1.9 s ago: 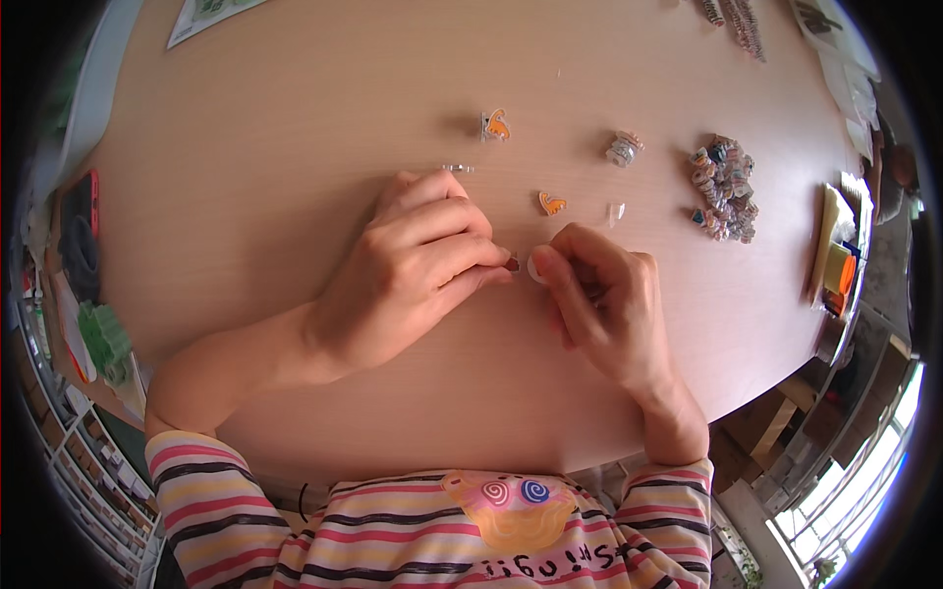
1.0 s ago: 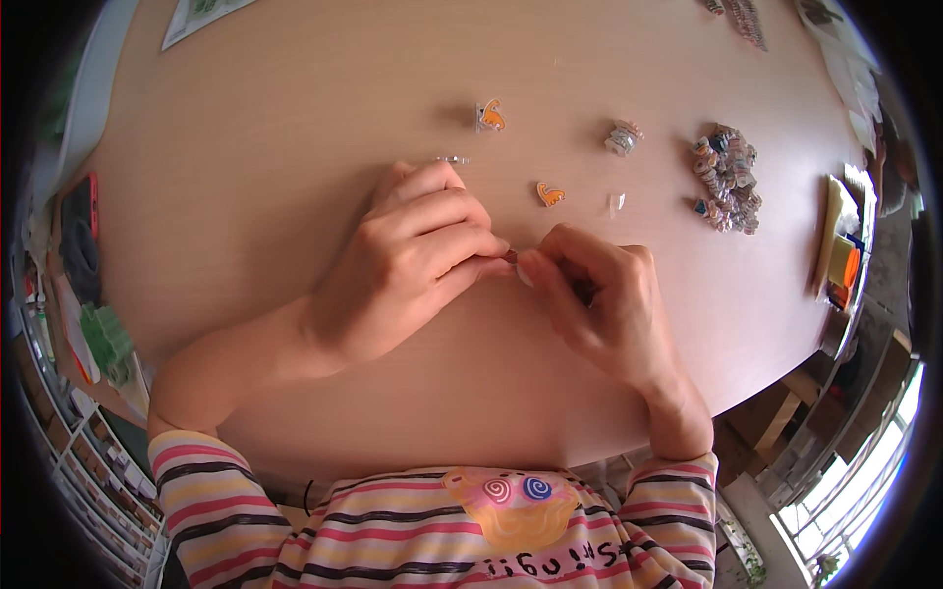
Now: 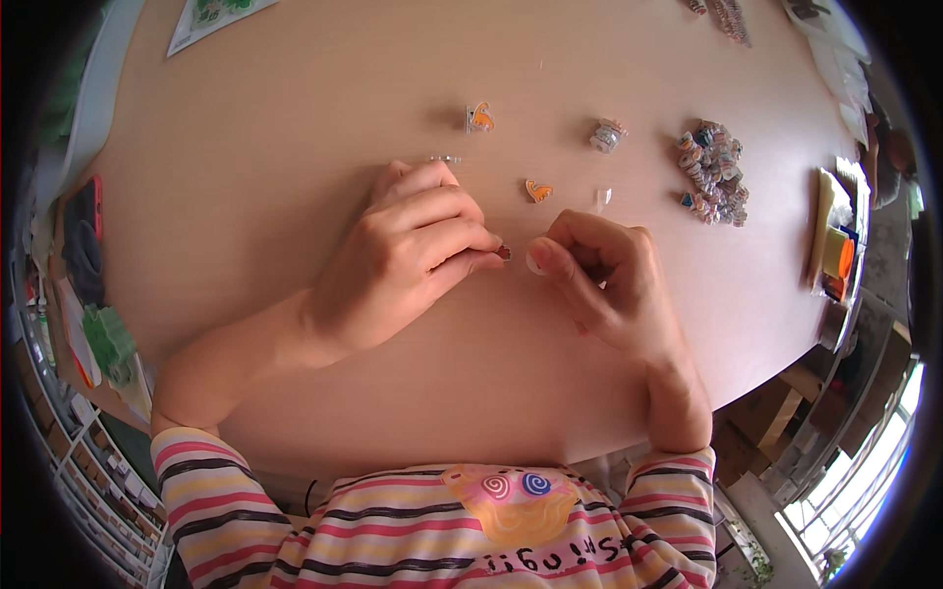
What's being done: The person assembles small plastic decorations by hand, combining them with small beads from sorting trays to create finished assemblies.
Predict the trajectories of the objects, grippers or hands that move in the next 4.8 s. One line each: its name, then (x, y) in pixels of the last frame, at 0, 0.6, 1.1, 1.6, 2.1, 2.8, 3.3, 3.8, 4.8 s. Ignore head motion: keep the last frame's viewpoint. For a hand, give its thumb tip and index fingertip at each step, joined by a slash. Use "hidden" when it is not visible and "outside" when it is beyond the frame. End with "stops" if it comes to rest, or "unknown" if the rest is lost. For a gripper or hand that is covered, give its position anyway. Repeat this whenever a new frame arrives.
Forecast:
small dark pink plastic piece: (504, 253) (501, 250) (546, 249) (546, 231) (527, 278) (527, 280) (540, 274) hidden hidden
orange plastic piece: (538, 190) (538, 190) (538, 190) (538, 190) (538, 190) (538, 190) (538, 190) (561, 167) (609, 120)
white round disc with red print: (535, 261) hidden hidden hidden hidden hidden hidden hidden (679, 167)
left hand: (483, 263)/(485, 247) (484, 261)/(488, 243) (484, 259)/(500, 249) (495, 254)/(534, 238) (506, 272)/(534, 257) (508, 289)/(531, 268) (520, 275)/(542, 273) (531, 200)/(538, 192) (603, 109)/(615, 111)
right hand: (527, 262)/(543, 273) (522, 253)/(534, 260) (579, 221)/(563, 210) (557, 250)/(569, 231) (547, 290)/(552, 271) (558, 304)/(549, 302) (638, 206)/(653, 216) (664, 179)/(675, 185) (645, 167)/(658, 145)

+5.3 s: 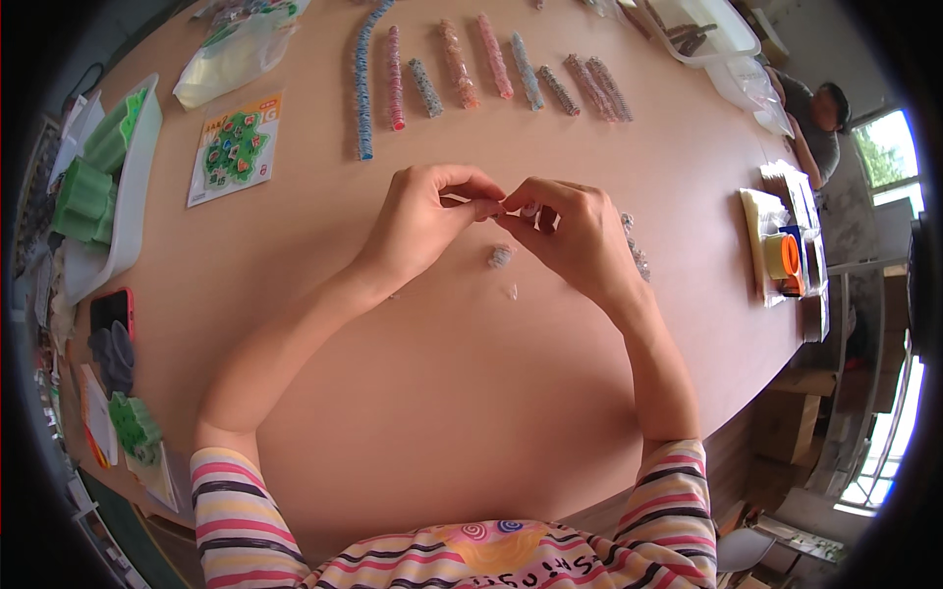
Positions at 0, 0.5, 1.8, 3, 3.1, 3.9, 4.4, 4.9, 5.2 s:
orange plastic piece: (500, 206) (482, 119) hidden hidden hidden hidden hidden hidden hidden
orange plastic piece: (411, 267) (411, 267) (411, 267) (421, 276) (423, 278) (463, 329) (470, 344) stops
white round disc with red print: (530, 212) (511, 116) (620, 160) hidden hidden hidden (512, 326) (506, 336) (496, 338)
gray star-shaped plastic piece: hidden hidden hidden hidden hidden (418, 285) (394, 267) stops
left hand: (493, 205)/(501, 197) (437, 153)/(442, 148) (455, 201)/(455, 201) (408, 279)/(408, 268) (412, 283)/(414, 270) (408, 296)/(414, 280) (441, 354)/(459, 319) (460, 357)/(460, 346) (462, 356)/(458, 347)
right hand: (504, 221)/(514, 210) (491, 123)/(502, 118) (594, 163)/(597, 162) (458, 269)/(456, 251) (434, 287)/(435, 272) (477, 329)/(475, 320) (504, 326)/(504, 297) (501, 344)/(514, 351) (497, 339)/(514, 348)

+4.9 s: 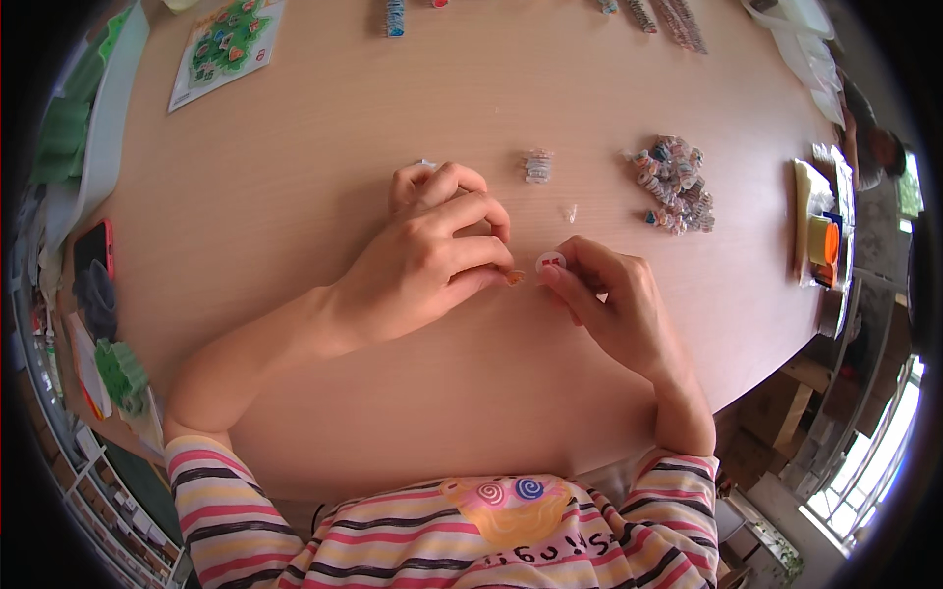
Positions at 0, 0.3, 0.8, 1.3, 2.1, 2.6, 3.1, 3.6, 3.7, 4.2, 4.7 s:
orange plastic piece: (513, 277) (518, 274) (514, 275) (517, 274) (526, 267) (528, 266) (513, 256) (516, 247) stops
white round disc with red print: (551, 264) (541, 265) (532, 266) (534, 268) hidden hidden hidden hidden hidden hidden hidden
left hand: (494, 284)/(497, 271) (496, 282)/(494, 272) (494, 280)/(488, 274) (496, 276)/(494, 274) (515, 272)/(503, 270) (521, 284)/(519, 258) (498, 259)/(510, 229) (494, 246)/(514, 232) (499, 250)/(520, 236) (503, 257)/(521, 230) (498, 251)/(514, 230)
right hand: (546, 274)/(558, 282) (542, 266)/(560, 280) (539, 265)/(560, 275) (542, 272)/(563, 276) (580, 257)/(564, 224) (529, 271)/(539, 246) (538, 258)/(546, 219) (540, 250)/(540, 226) (541, 249)/(539, 231) (544, 247)/(546, 249) (530, 260)/(534, 258)

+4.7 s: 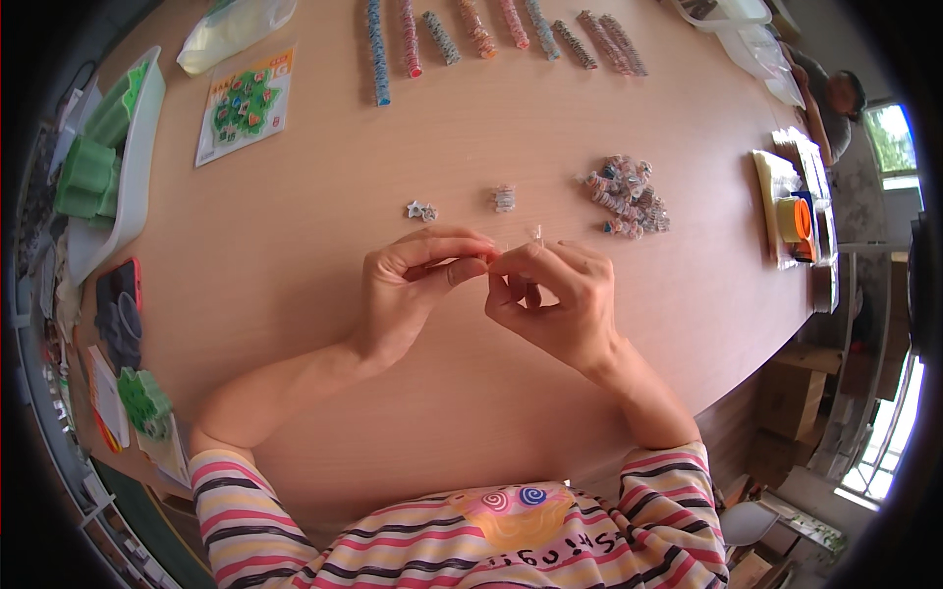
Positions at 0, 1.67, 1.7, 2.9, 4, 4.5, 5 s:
orange plastic piece: (488, 262) (496, 63) (495, 61) hidden hidden hidden hidden
gray star-shaped plastic piece: (414, 211) (414, 211) (414, 211) (432, 216) hidden (453, 257) (441, 250)
left hand: (476, 268)/(485, 250) (409, 237)/(429, 189) (409, 234)/(430, 186) (424, 219)/(429, 209) (471, 252)/(481, 239) (447, 261)/(465, 251) (442, 255)/(457, 245)
right hand: (503, 274)/(504, 270) (502, 61)/(512, 56) (506, 59)/(515, 54) (462, 226)/(449, 213) (511, 240)/(500, 261) (473, 256)/(481, 264) (461, 259)/(469, 260)

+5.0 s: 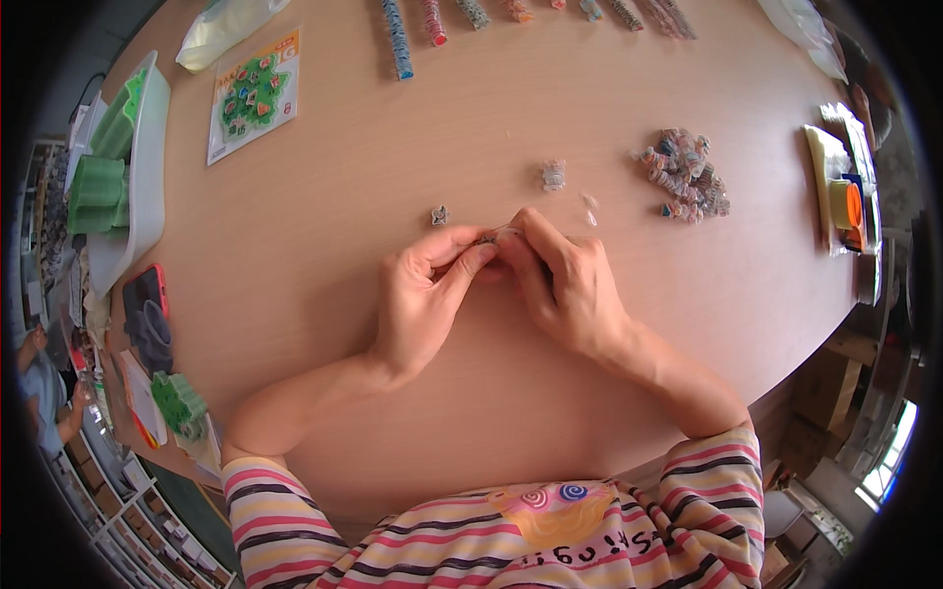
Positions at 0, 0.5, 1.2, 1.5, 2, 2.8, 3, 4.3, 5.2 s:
white round disc with red print: (507, 240) (524, 232) (521, 231) (520, 232) (516, 235) hidden hidden (539, 259) (645, 223)
gray star-shaped plastic piece: (485, 240) (496, 234) (492, 233) (494, 233) (493, 234) (501, 230) (501, 233) (493, 251) (467, 175)
left hand: (485, 245)/(502, 232) (493, 243)/(509, 230) (488, 240)/(505, 227) (490, 241)/(508, 229) (487, 244)/(509, 232) (494, 240)/(511, 225) (493, 244)/(509, 223) (472, 256)/(503, 236) (463, 190)/(467, 169)
right hand: (507, 249)/(516, 250) (522, 232)/(526, 248) (520, 226)/(528, 247) (519, 230)/(529, 244) (515, 235)/(523, 246) (532, 248)/(518, 224) (534, 253)/(523, 233) (510, 260)/(526, 263) (623, 220)/(639, 218)

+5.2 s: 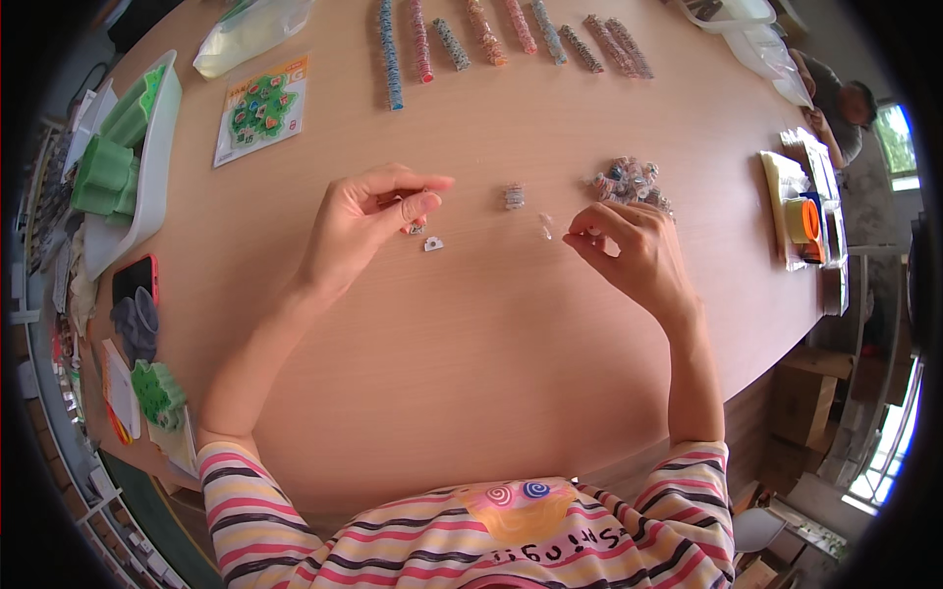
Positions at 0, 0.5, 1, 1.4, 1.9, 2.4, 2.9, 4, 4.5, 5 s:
white round disc with red print: (595, 237) (569, 231) (539, 226) (478, 224) (474, 240) (474, 238) (493, 232) (475, 252) (467, 249) (459, 246)
small gray patterned plastic piece: (415, 228) (415, 228) (415, 228) (426, 226) (446, 246) (456, 239) (448, 237) (453, 249) (450, 238) (438, 247)
left hand: (438, 205)/(442, 188) (470, 80)/(460, 75) (413, 239)/(432, 213) (433, 234)/(423, 222) (443, 250)/(444, 241) (450, 246)/(446, 244) (447, 239)/(443, 256) (448, 255)/(466, 245) (437, 236)/(464, 233) (429, 248)/(452, 243)
right hand: (576, 236)/(589, 233) (540, 243)/(553, 243) (533, 236)/(536, 224) (475, 227)/(468, 232) (476, 250)/(472, 237) (471, 247)/(469, 236) (486, 229)/(487, 236) (471, 251)/(480, 247) (489, 241)/(494, 220) (464, 244)/(470, 244)

